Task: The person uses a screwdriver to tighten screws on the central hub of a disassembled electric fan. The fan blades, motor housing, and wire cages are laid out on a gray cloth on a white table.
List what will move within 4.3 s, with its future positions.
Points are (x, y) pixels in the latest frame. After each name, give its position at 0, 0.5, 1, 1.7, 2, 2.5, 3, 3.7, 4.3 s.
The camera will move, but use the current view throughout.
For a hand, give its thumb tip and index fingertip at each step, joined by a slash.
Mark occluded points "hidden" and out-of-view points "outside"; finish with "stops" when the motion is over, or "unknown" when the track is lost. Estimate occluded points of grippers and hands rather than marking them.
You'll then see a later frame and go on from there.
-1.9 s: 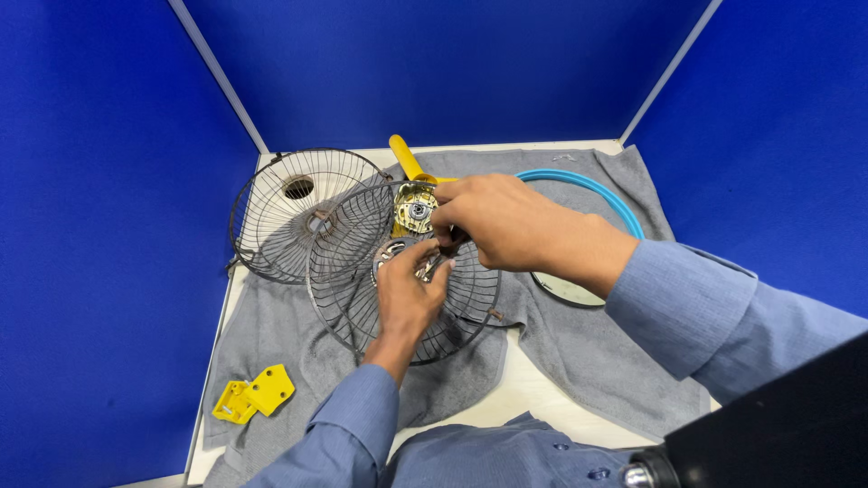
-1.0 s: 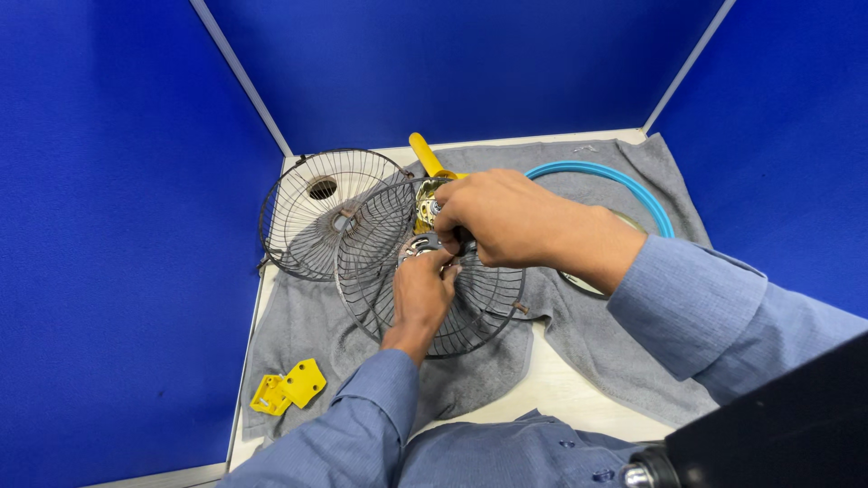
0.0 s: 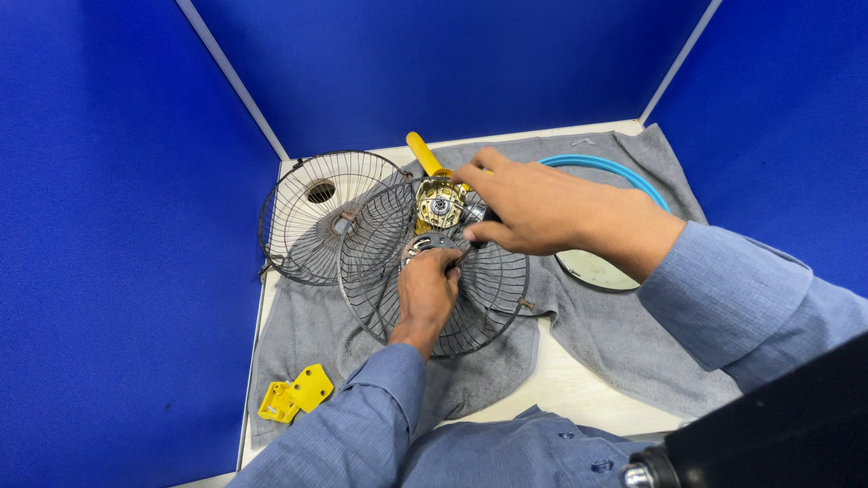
right hand: (472, 233)/(456, 180) (492, 238)/(463, 223) (470, 243)/(464, 212) (466, 228)/(482, 212) (480, 237)/(461, 201) (456, 228)/(469, 214) (490, 236)/(440, 211) (464, 238)/(464, 218) (452, 218)/(470, 194)

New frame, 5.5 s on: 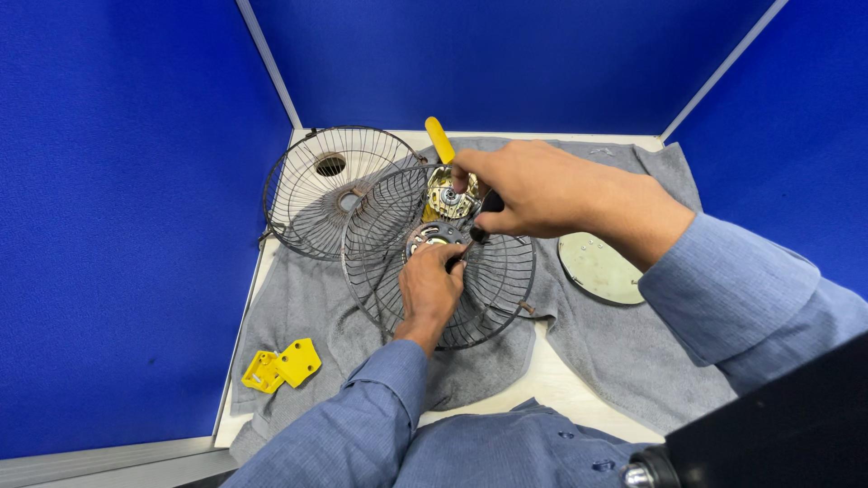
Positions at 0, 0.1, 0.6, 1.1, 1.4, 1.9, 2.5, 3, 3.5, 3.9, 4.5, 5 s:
black-handled screwdriver: (480, 232) (475, 234) (487, 234) (481, 233) (487, 231) (501, 226) (485, 219) (470, 227) (485, 233) (490, 236) (484, 240) (478, 242)
right hand: (482, 225)/(463, 184) (483, 233)/(461, 201) (480, 218)/(500, 205) (507, 225)/(472, 207) (480, 227)/(477, 172) (528, 218)/(511, 210) (474, 233)/(485, 208) (472, 240)/(463, 216) (463, 209)/(512, 218) (503, 238)/(504, 213) (482, 229)/(488, 205) (498, 240)/(479, 228)

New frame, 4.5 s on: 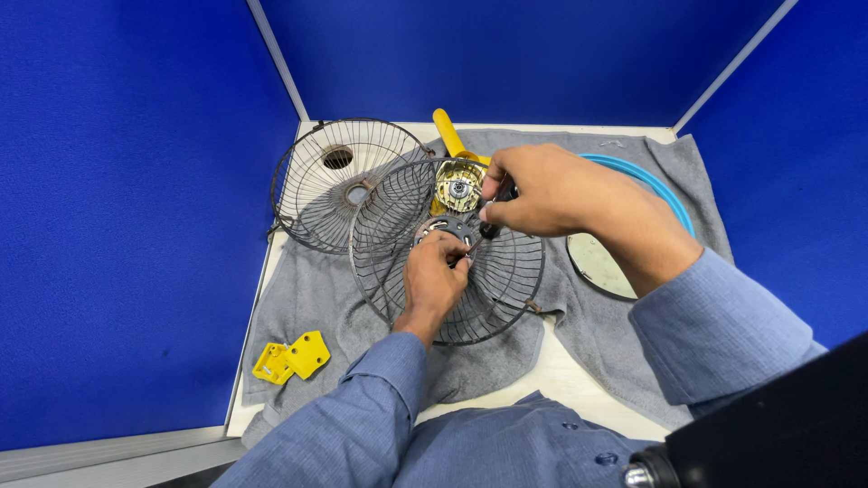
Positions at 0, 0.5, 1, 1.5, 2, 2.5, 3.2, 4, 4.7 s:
black-handled screwdriver: (490, 229) (483, 231) (485, 222) (487, 227) (493, 232) (486, 229) (493, 227) (475, 230) (483, 211)
right hand: (487, 218)/(494, 193) (503, 229)/(484, 217) (474, 205)/(516, 200) (487, 222)/(502, 195) (511, 235)/(508, 207) (491, 243)/(474, 187) (521, 221)/(500, 221) (446, 219)/(487, 207) (464, 231)/(485, 208)

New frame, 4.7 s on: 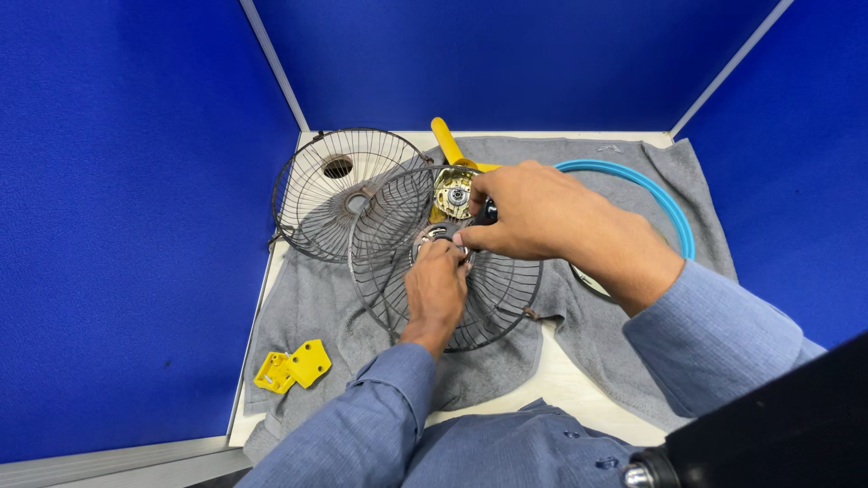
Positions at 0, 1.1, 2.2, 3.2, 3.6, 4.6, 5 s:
black-handled screwdriver: (481, 221) (493, 226) (495, 224) (482, 243) (485, 240) (497, 285) (484, 350)
right hand: (463, 241)/(484, 218) (478, 243)/(503, 226) (482, 242)/(488, 228) (475, 237)/(492, 228) (511, 250)/(480, 237) (494, 233)/(498, 178) (486, 353)/(513, 266)

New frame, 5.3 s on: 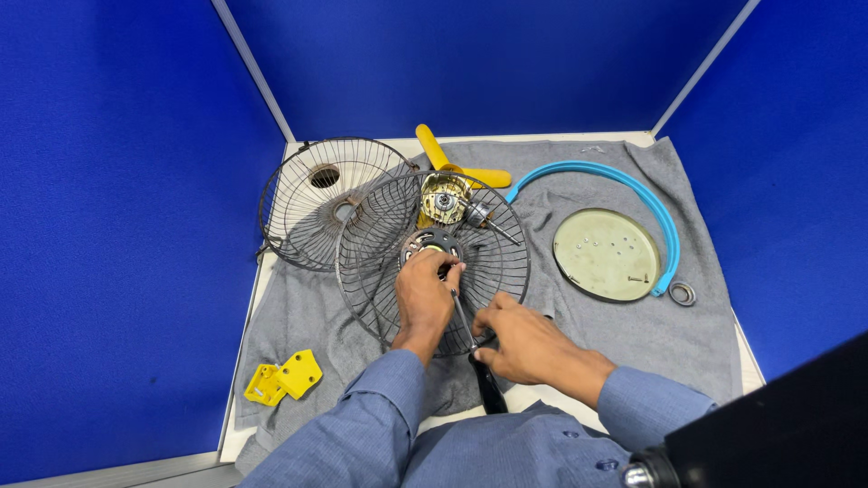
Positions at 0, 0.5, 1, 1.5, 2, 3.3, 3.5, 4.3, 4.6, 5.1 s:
black-handled screwdriver: (477, 357) (482, 343) (531, 308) (517, 304) (464, 248) (448, 252) stops
left hand: (462, 266)/(454, 262) (453, 265)/(456, 257) (457, 269)/(452, 263) (454, 271)/(449, 264) (447, 285)/(434, 243) (451, 290)/(408, 234) (452, 291)/(409, 236) (451, 295)/(409, 236) stops
right hand: (480, 362)/(481, 329) (469, 314)/(482, 326) (479, 269)/(485, 280) (468, 267)/(475, 266) (447, 271)/(456, 265) (449, 277)/(463, 268) stops

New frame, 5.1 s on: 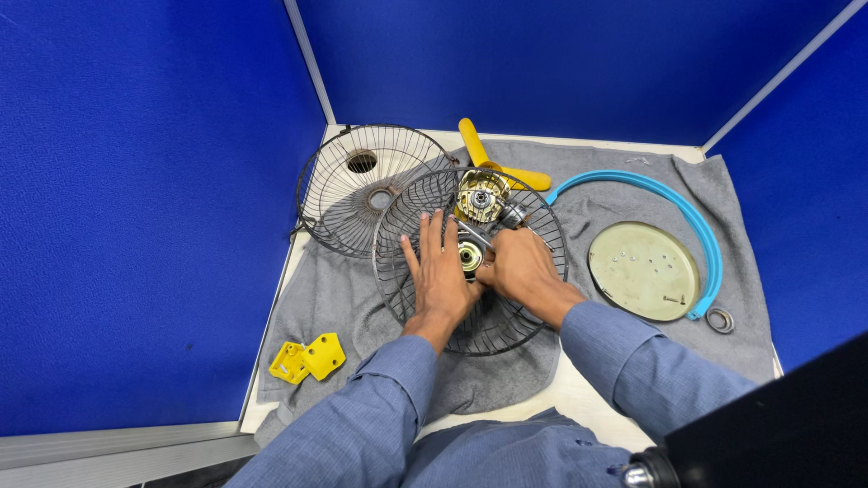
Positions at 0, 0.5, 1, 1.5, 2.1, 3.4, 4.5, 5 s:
left hand: (480, 286)/(448, 220) (485, 281)/(447, 219) (486, 280)/(451, 220) (478, 280)/(450, 219) (480, 281)/(447, 216) (498, 286)/(449, 213) (497, 292)/(446, 217) (483, 284)/(481, 258)

